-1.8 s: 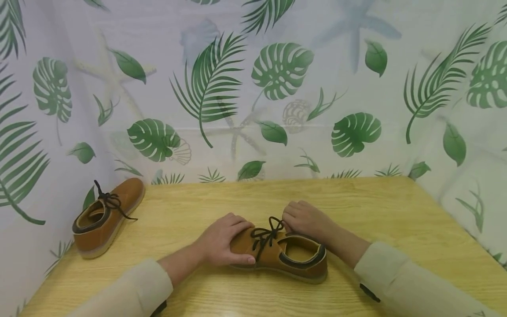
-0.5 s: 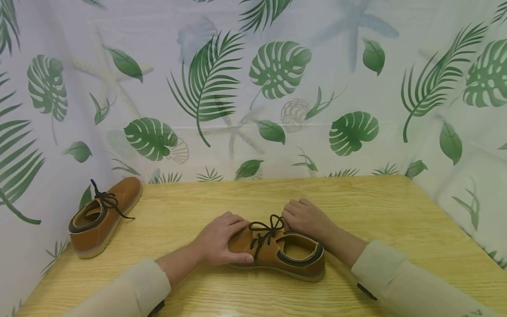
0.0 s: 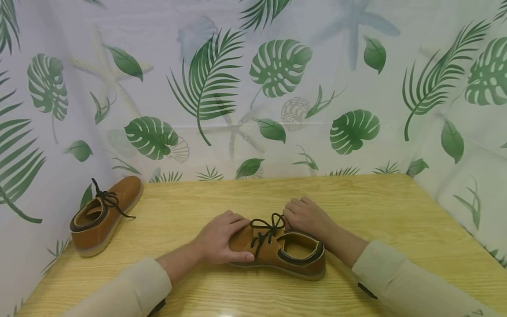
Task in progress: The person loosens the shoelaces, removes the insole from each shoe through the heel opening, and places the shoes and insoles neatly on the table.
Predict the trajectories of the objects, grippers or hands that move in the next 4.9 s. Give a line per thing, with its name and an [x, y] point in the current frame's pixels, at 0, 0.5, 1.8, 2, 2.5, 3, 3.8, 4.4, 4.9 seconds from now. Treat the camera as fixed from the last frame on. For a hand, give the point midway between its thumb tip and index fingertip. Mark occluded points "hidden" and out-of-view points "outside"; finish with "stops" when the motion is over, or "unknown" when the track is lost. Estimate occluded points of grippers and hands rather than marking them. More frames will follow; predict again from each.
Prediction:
right hand: [293, 212] [295, 211] [297, 211] [298, 211] [299, 211] [299, 211] [298, 214] [302, 216] [305, 218]

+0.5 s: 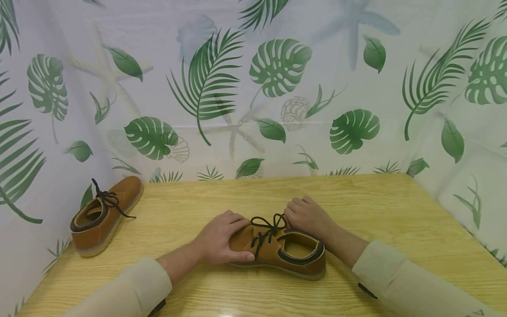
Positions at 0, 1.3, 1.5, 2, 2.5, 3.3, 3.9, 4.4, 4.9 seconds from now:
right hand: [295, 210] [297, 210] [298, 211] [299, 211] [299, 211] [298, 213] [303, 216] stops

